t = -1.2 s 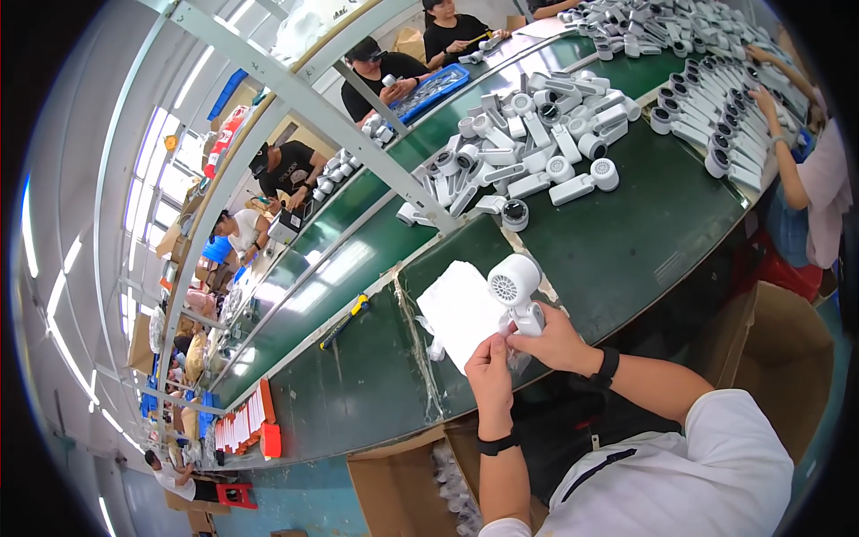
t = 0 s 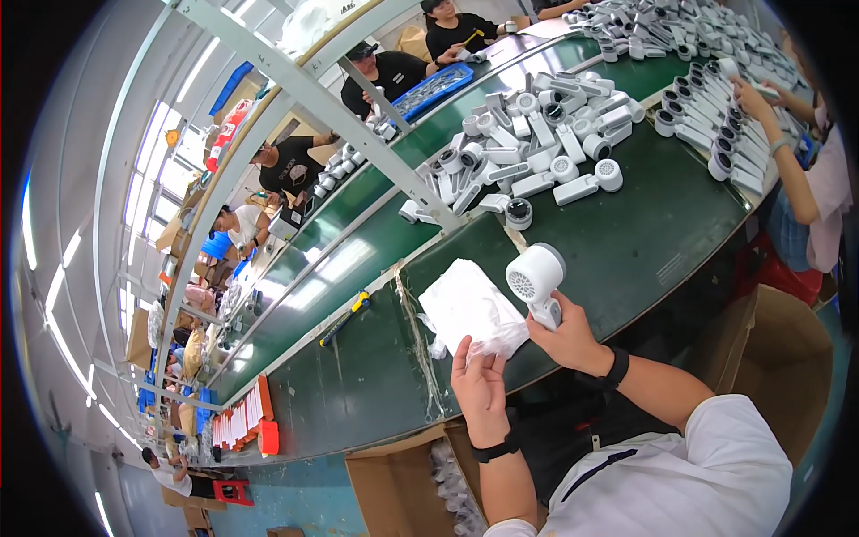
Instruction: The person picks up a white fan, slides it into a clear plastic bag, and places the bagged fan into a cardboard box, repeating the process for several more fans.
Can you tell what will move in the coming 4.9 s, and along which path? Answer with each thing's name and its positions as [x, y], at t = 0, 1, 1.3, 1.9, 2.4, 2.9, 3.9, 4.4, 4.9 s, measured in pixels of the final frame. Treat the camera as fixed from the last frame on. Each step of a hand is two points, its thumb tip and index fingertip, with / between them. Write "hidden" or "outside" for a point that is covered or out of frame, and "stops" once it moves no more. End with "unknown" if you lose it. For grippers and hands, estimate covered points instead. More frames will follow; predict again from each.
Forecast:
white handheld fan: [538, 285] [526, 356] [524, 342] [522, 318] [502, 332] [414, 416] hidden hidden hidden
clear plastic bag: [476, 317] [479, 314] [479, 310] [505, 316] [499, 332] [425, 405] hidden hidden hidden
left hand: [478, 349]/[470, 335] [492, 350]/[491, 341] [490, 348]/[486, 340] [526, 358]/[532, 350] [518, 357]/[508, 337] [434, 426]/[431, 412] outside/[503, 531] [401, 448]/[396, 446] [423, 375]/[425, 373]
right hand: [532, 320]/[536, 302] [555, 371]/[522, 335] [547, 361]/[529, 320] [534, 342]/[536, 307] [528, 342]/[516, 320] [535, 344]/[531, 344] [530, 343]/[534, 343] [526, 353]/[527, 348] [584, 231]/[587, 214]

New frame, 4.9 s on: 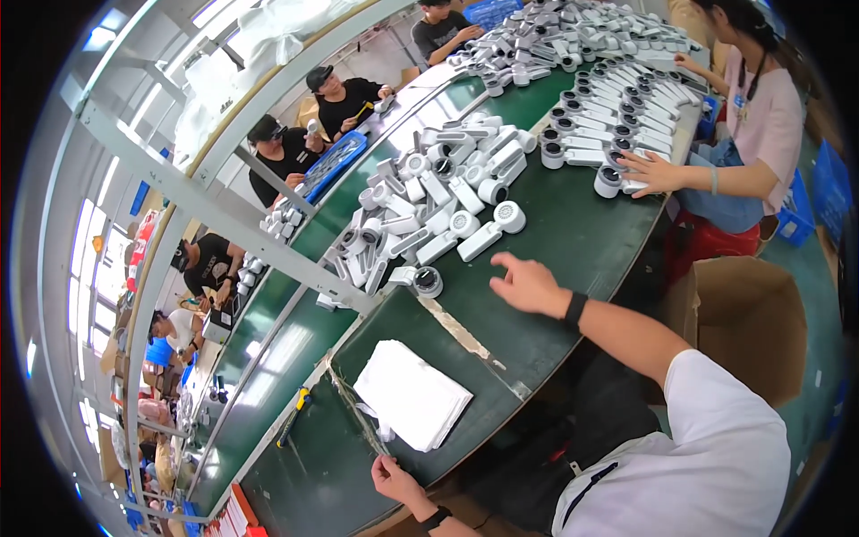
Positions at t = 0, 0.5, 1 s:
white handheld fan: [491, 231] [499, 238] [506, 280]
left hand: [383, 457]/[385, 455] [387, 461]/[388, 459] [407, 439]/[398, 435]
right hand: [496, 283]/[496, 264] [479, 252]/[489, 237] [521, 308]/[513, 269]

